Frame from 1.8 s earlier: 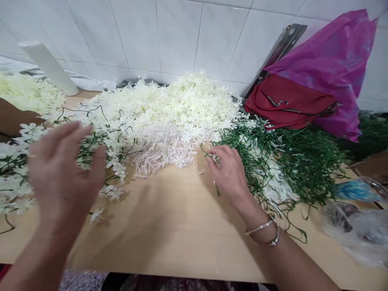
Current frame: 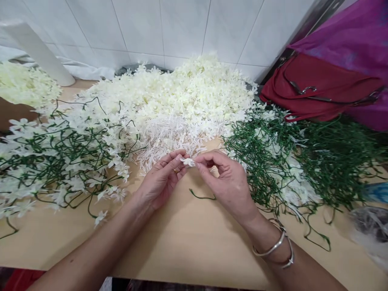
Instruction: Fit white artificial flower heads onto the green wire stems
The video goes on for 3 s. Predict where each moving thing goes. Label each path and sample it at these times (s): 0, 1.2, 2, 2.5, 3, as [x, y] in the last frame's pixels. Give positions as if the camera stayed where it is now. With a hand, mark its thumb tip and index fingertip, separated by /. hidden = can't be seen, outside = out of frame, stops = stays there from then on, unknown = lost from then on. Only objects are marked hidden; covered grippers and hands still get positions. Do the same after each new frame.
green wire stem: [202, 197] [202, 197] [213, 194] [206, 183] [200, 183]
white artificial flower head: [189, 162] [197, 164] [216, 150] [210, 156] [206, 161]
left hand: [183, 156]/[183, 152] [194, 166]/[197, 161] [206, 179]/[210, 182] [191, 167]/[188, 169] [193, 169]/[186, 170]
right hand: [200, 163]/[195, 163] [196, 165]/[198, 154] [217, 148]/[222, 151] [209, 156]/[210, 153] [205, 162]/[206, 161]

